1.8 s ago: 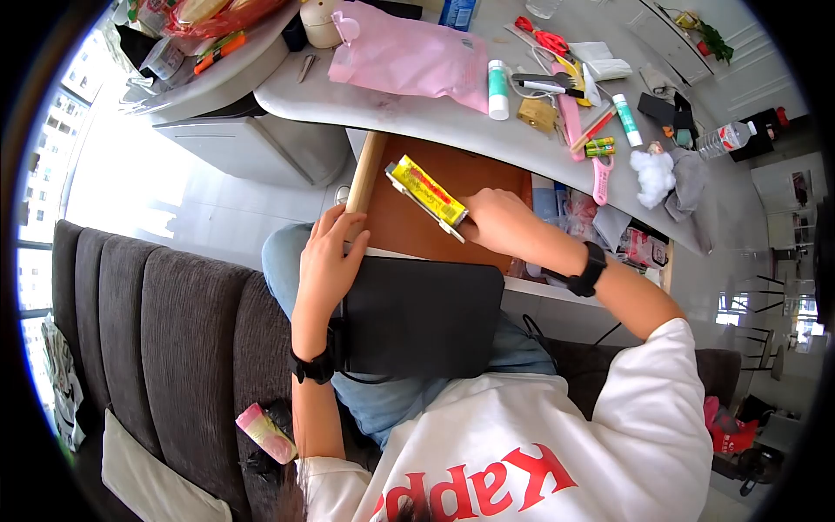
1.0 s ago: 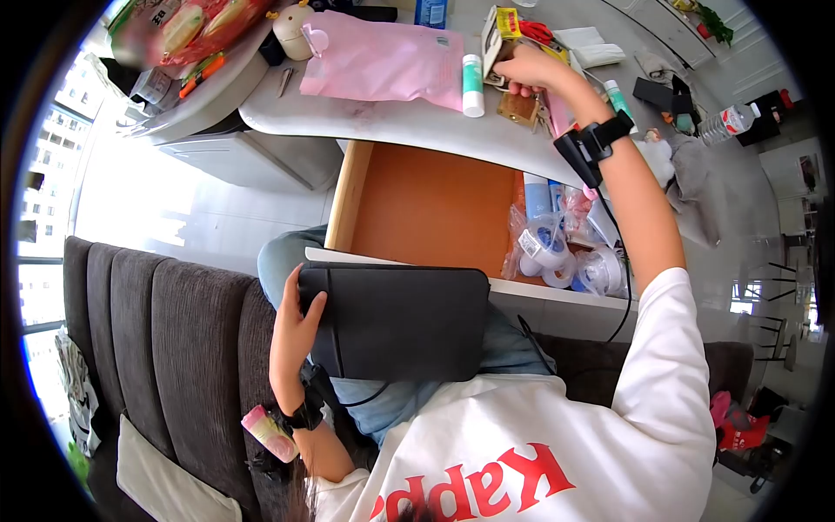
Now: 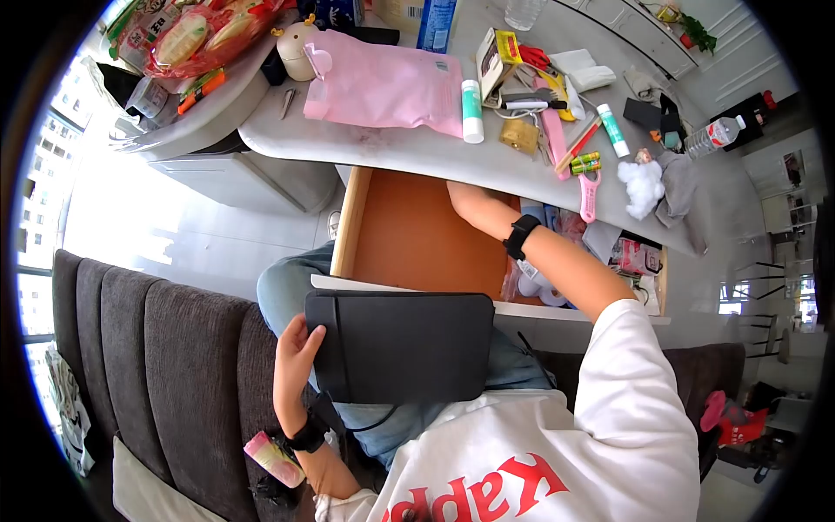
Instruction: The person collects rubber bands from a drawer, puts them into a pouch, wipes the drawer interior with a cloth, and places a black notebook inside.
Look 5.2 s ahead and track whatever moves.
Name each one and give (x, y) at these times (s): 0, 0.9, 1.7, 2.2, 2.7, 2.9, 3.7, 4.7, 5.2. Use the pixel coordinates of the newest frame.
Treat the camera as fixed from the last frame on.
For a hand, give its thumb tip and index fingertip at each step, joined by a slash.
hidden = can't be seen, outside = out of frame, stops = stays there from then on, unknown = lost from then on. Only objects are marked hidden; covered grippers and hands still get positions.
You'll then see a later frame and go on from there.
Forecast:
black notebook: (401, 346) (424, 272) (447, 260) (448, 222) (432, 222) (433, 222) (433, 232) (450, 224) (450, 224)
wooden drawer with white front: (496, 248) (496, 248) (496, 248) (496, 248) (496, 248) (496, 248) (496, 247) (520, 228) (521, 251)
left hand: (323, 329)/(322, 320) (326, 238)/(333, 232) (359, 237)/(361, 239) (391, 270)/(388, 253) (398, 287)/(389, 288) (397, 292)/(391, 292) (394, 281)/(385, 285) (396, 233)/(391, 233) (389, 282)/(384, 284)
right hand: (470, 159)/(453, 164) (561, 104)/(562, 118) (523, 243)/(506, 253) (503, 207)/(500, 209) (470, 256)/(492, 209) (440, 280)/(416, 228) (379, 266)/(366, 247) (535, 275)/(532, 261) (534, 323)/(534, 308)

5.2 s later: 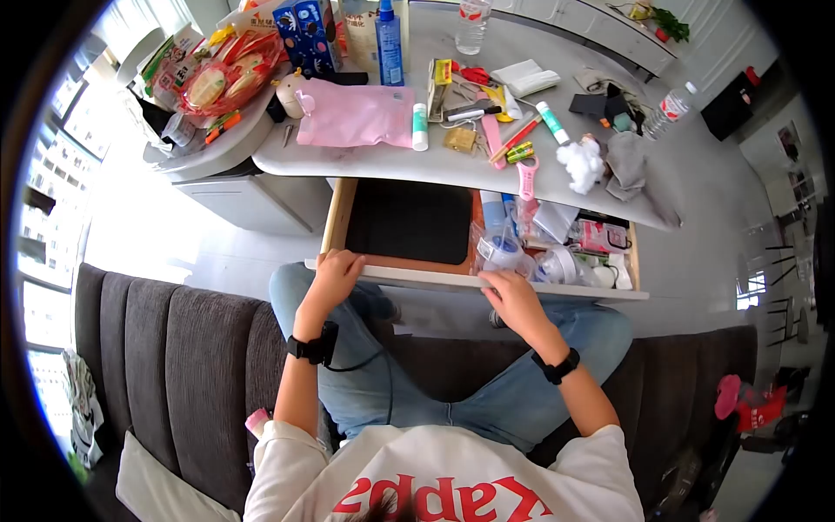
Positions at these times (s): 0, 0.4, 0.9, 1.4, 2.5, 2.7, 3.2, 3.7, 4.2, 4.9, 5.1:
green and gold battery pack: (519, 153) (519, 153) (519, 153) (519, 153) (519, 153) (519, 153) (519, 153) (519, 153) (517, 153) (536, 165) (500, 259)
left hand: (361, 260)/(360, 264) (372, 271)/(366, 277) (446, 270)/(423, 281) (431, 276)/(421, 278) (510, 270)/(513, 236) (524, 243)/(505, 235) (517, 253)/(501, 253) (472, 256)/(472, 246) (453, 281)/(446, 282) (452, 270)/(444, 274) (430, 264)/(422, 267)
right hand: (486, 290)/(484, 276) (492, 303)/(492, 285) (587, 385)/(588, 373) (570, 415)/(572, 404) (542, 315)/(544, 307) (543, 322)/(546, 314) (524, 301)/(525, 290) (500, 263)/(509, 247) (528, 175)/(527, 162) (544, 175)/(543, 167) (509, 257)/(504, 249)

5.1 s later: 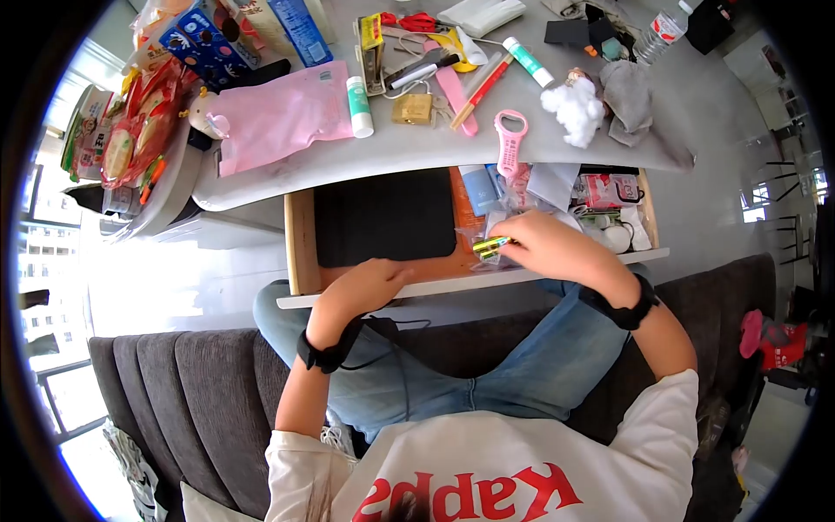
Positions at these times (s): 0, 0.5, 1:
green and gold battery pack: (492, 247) (469, 266) (472, 270)
right hand: (502, 250)/(495, 239) (482, 263)/(482, 263) (482, 264)/(483, 265)

